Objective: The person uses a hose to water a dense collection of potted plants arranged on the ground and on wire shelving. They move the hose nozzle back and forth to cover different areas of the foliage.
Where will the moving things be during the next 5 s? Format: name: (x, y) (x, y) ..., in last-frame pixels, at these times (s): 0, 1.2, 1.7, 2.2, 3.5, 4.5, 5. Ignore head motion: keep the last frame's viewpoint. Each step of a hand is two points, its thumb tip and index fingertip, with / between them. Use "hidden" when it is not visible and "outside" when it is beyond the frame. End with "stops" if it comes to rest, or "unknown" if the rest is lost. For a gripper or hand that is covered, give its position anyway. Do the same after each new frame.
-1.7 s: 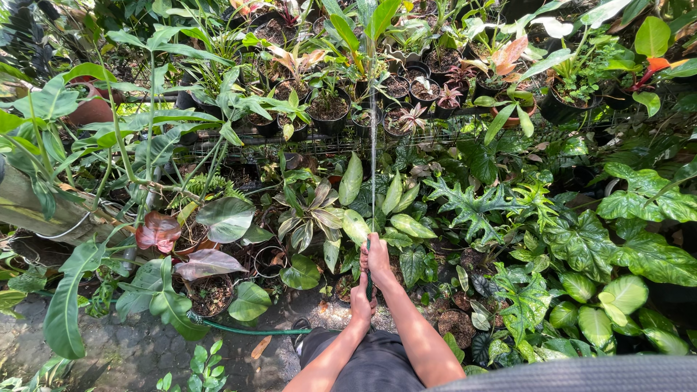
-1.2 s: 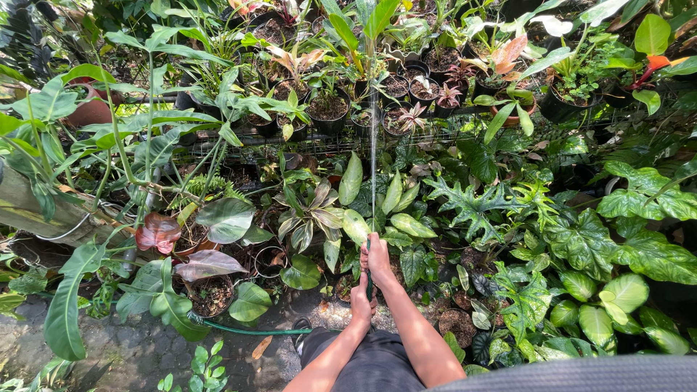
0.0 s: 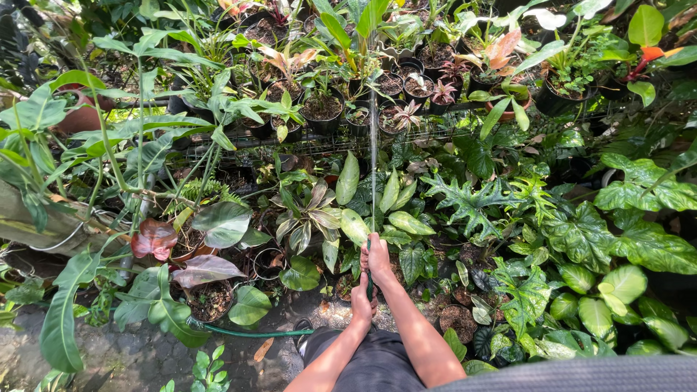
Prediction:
green garden hose: (370, 286) (332, 272) (308, 263) (301, 258) (291, 262) (296, 260) (305, 261)
left hand: (361, 274)/(371, 295) (325, 259)/(334, 280) (302, 252)/(311, 272) (296, 245)/(303, 266) (289, 254)/(291, 282) (290, 253)/(293, 282) (300, 252)/(299, 282)
right hand: (372, 233)/(370, 252) (337, 219)/(332, 236) (316, 210)/(311, 228) (314, 205)/(308, 222) (306, 204)/(299, 224) (308, 205)/(301, 224) (318, 207)/(311, 225)

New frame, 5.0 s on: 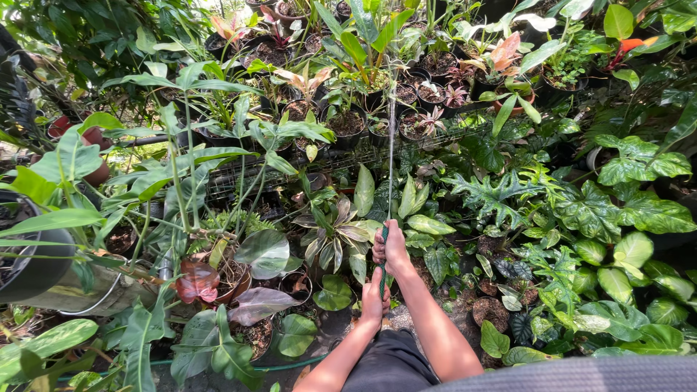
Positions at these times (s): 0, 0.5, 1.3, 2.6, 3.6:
green garden hose: (383, 277) (414, 276) (439, 275) (425, 273) (400, 257)
left hand: (376, 268)/(380, 298) (406, 268)/(411, 295) (431, 267)/(440, 291) (415, 266)/(424, 290) (391, 248)/(399, 273)
right hand: (386, 222)/(385, 241) (420, 221)/(417, 240) (436, 220)/(436, 239) (420, 219)/(422, 237) (396, 202)/(397, 221)

